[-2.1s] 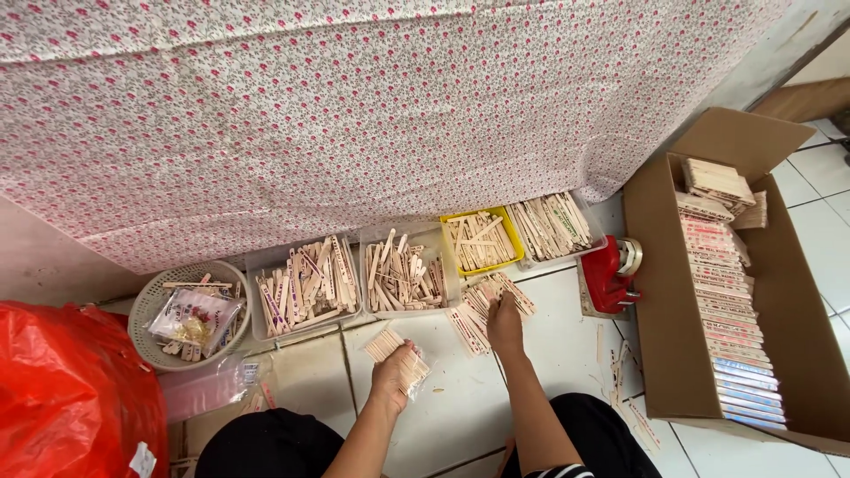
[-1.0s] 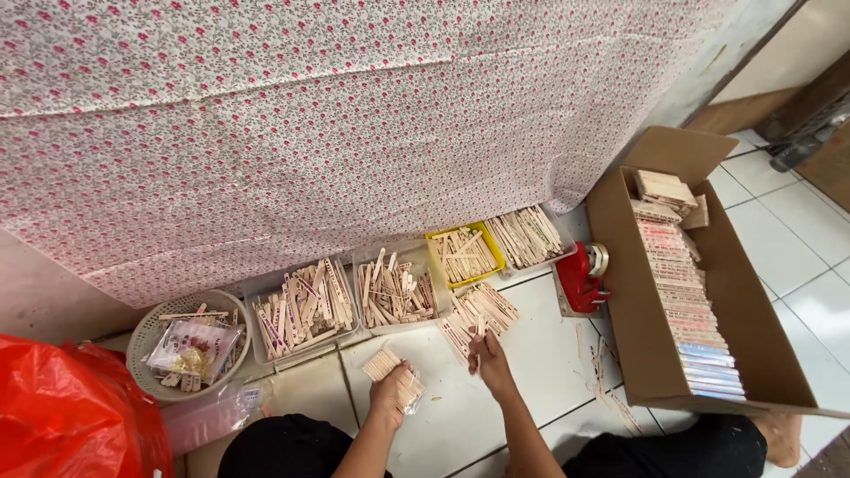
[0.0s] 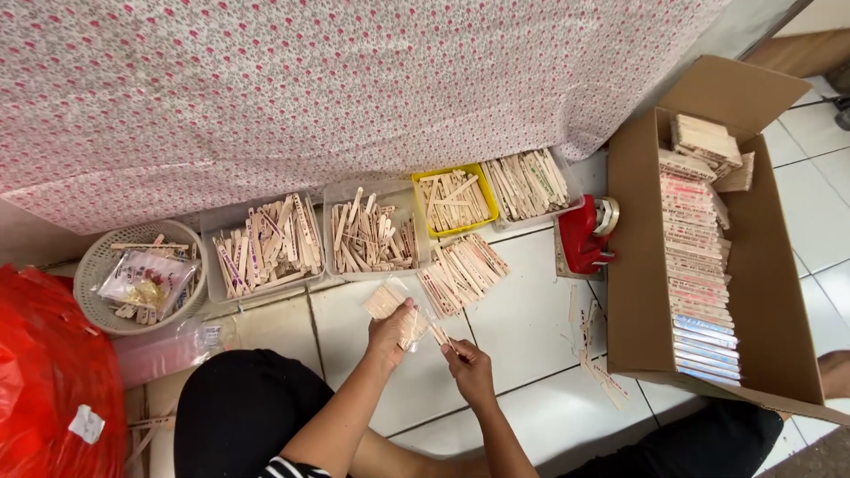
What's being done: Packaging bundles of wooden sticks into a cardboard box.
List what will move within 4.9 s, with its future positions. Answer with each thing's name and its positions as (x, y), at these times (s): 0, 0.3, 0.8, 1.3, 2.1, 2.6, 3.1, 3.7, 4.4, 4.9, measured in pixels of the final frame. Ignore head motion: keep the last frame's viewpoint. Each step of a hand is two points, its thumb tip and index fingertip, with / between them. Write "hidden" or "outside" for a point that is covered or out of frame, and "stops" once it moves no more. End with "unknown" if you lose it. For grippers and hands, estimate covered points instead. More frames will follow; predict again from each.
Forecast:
clear plastic packet of wooden sticks: (396, 313) (398, 313) (404, 326) (408, 319) (400, 312) (403, 316) (423, 331) (368, 289) (286, 259) (291, 254)
left hand: (413, 299)/(409, 302) (417, 306)/(412, 301) (425, 320)/(409, 311) (432, 325)/(415, 307) (426, 320)/(406, 301) (417, 311)/(401, 298) (447, 334)/(426, 313) (373, 283)/(371, 281) (295, 251)/(288, 247) (298, 243)/(291, 241)
right hand: (445, 347)/(440, 353) (448, 345)/(443, 339) (441, 347)/(435, 337) (445, 342)/(439, 338) (442, 336)/(432, 331) (443, 342)/(437, 331) (462, 315)/(453, 316) (455, 279)/(465, 261) (413, 230)/(413, 232) (398, 199)/(391, 193)

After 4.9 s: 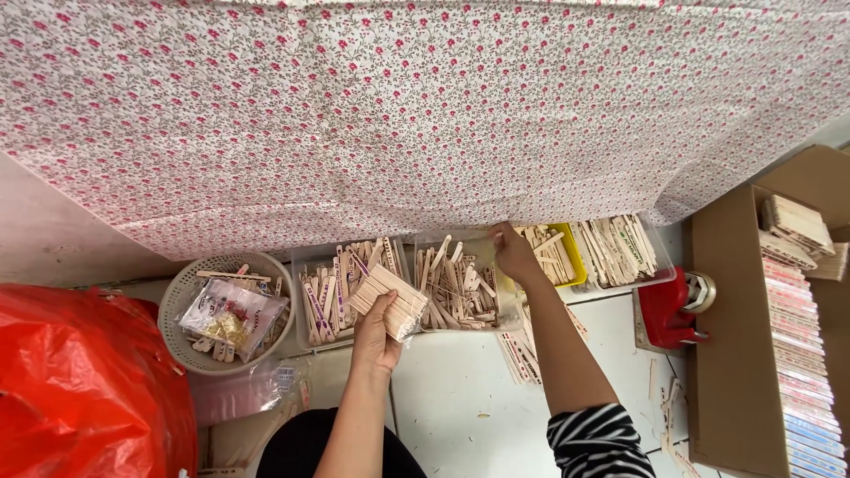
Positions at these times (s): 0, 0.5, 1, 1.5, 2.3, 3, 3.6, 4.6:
clear plastic packet of wooden sticks: (388, 301) (387, 301) (389, 300) (387, 300) (386, 299) (387, 300) (389, 298) (489, 353)
wooden stick with red print: hidden hidden hidden hidden hidden hidden (462, 271) (539, 424)
left hand: (400, 292)/(386, 286) (398, 294)/(383, 288) (399, 292)/(384, 286) (398, 291)/(383, 287) (396, 292)/(380, 286) (397, 291)/(381, 286) (399, 289)/(383, 284) (500, 375)/(447, 334)
right hand: (491, 250)/(482, 243) (466, 278)/(467, 281) (472, 286)/(473, 284) (472, 289)/(472, 286) (467, 287)/(461, 282) (453, 291)/(458, 290) (469, 274)/(465, 270) (552, 437)/(541, 422)

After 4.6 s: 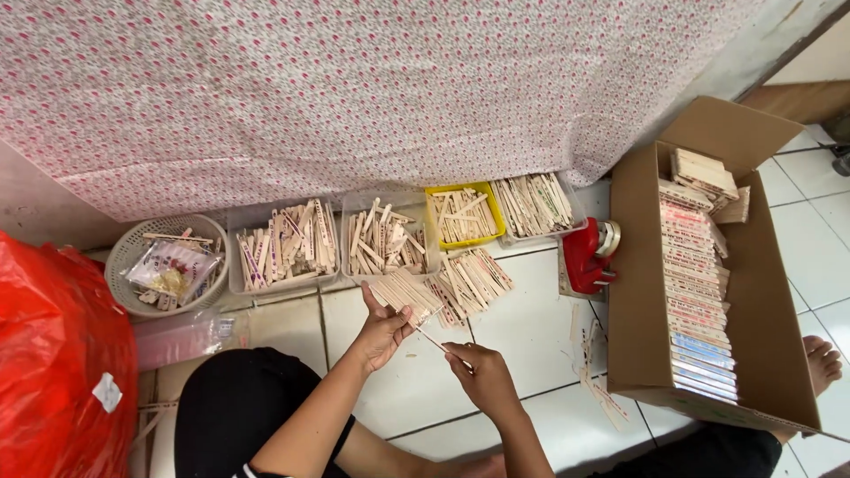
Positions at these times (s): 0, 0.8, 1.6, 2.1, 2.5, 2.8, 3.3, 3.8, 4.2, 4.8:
clear plastic packet of wooden sticks: (404, 295) (407, 301) (437, 314) (418, 324) (409, 320) (414, 328) (404, 324) (409, 326) (409, 323) (417, 325)
wooden stick with red print: (440, 347) (445, 348) (458, 348) (480, 347) (460, 354) (455, 349) (457, 344) (448, 343) (440, 331) hidden
left hand: (411, 311)/(368, 282) (433, 321)/(388, 275) (437, 327)/(427, 303) (419, 318)/(391, 295) (413, 317)/(411, 307) (425, 323)/(422, 312) (414, 317)/(412, 309) (419, 320)/(414, 307) (422, 321)/(416, 307) (436, 327)/(419, 311)
right hand: (450, 356)/(442, 345) (453, 359)/(448, 352) (442, 349)/(469, 359) (473, 352)/(470, 357) (433, 357)/(438, 344) (451, 341)/(446, 342) (458, 353)/(453, 335) (456, 350)/(446, 338) (459, 350)/(447, 336) (472, 334)/(464, 324)

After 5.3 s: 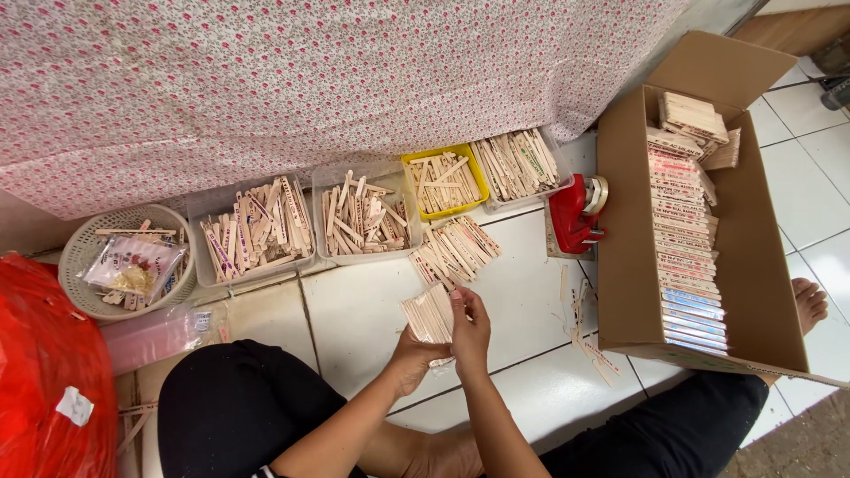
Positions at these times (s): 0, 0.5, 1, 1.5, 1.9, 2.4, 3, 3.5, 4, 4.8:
clear plastic packet of wooden sticks: (432, 320) (393, 317) (364, 307) (397, 323) (387, 314) (387, 314) (387, 314) (387, 314) (387, 314) (394, 315)
small bunch of printed wooden sticks: hidden hidden (456, 250) (443, 317) (454, 314) (462, 327) (466, 332) (472, 323) (463, 328) (432, 324)
left hand: (460, 349)/(440, 313) (410, 309)/(393, 306) (382, 296)/(365, 296) (393, 306)/(395, 318) (397, 324)/(355, 328) (458, 339)/(463, 318) (451, 334)/(456, 325) (455, 330)/(465, 321) (455, 333)/(459, 329) (410, 317)/(417, 295)
right hand: (457, 294)/(456, 288) (439, 278)/(435, 270) (459, 262)/(460, 256) (456, 326)/(457, 315) (466, 324)/(467, 313) (471, 333)/(469, 327) (472, 340)/(473, 327) (484, 342)/(478, 309) (463, 331)/(462, 323) (440, 333)/(440, 325)

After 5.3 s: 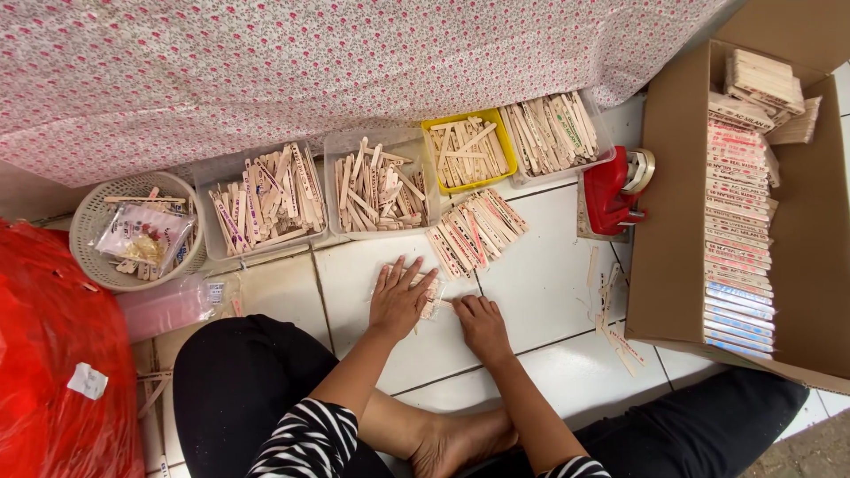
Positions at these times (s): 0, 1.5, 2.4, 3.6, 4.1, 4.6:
small bunch of printed wooden sticks: (449, 301) (446, 302) (450, 304) (458, 303) (500, 296) (500, 296)
right hand: (458, 311)/(453, 304) (456, 313)/(455, 306) (459, 313)/(461, 292) (470, 308)/(469, 307) (488, 320)/(485, 315) (450, 316)/(461, 290)

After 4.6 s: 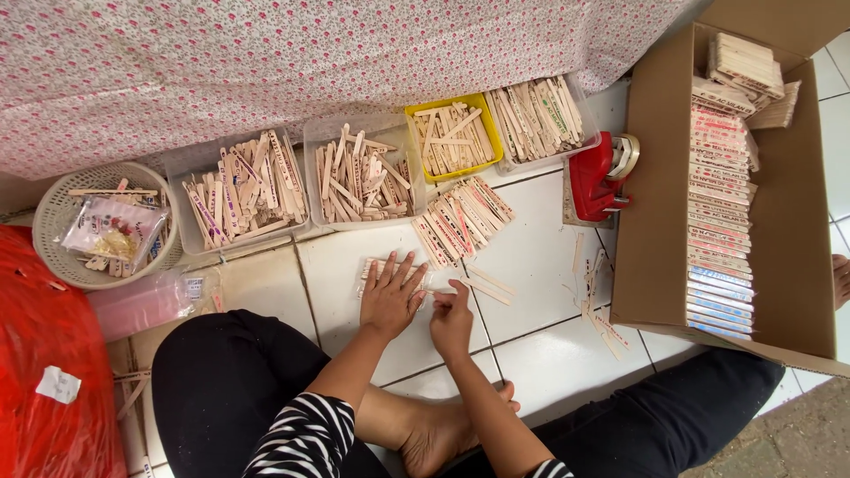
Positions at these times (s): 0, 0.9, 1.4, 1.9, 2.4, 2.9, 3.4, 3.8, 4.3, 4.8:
left hand: (424, 293)/(426, 267) (414, 290)/(414, 259) (420, 292)/(419, 259) (411, 286)/(398, 255) (408, 283)/(390, 252) (405, 284)/(395, 255) (408, 284)/(400, 255) stops
right hand: (440, 309)/(451, 282) (423, 300)/(440, 265) (420, 289)/(442, 256) (434, 306)/(455, 276) (430, 314)/(448, 284) (432, 299)/(454, 267) (429, 299)/(454, 262) (425, 299)/(450, 259) (422, 291)/(449, 253) (434, 315)/(456, 268)

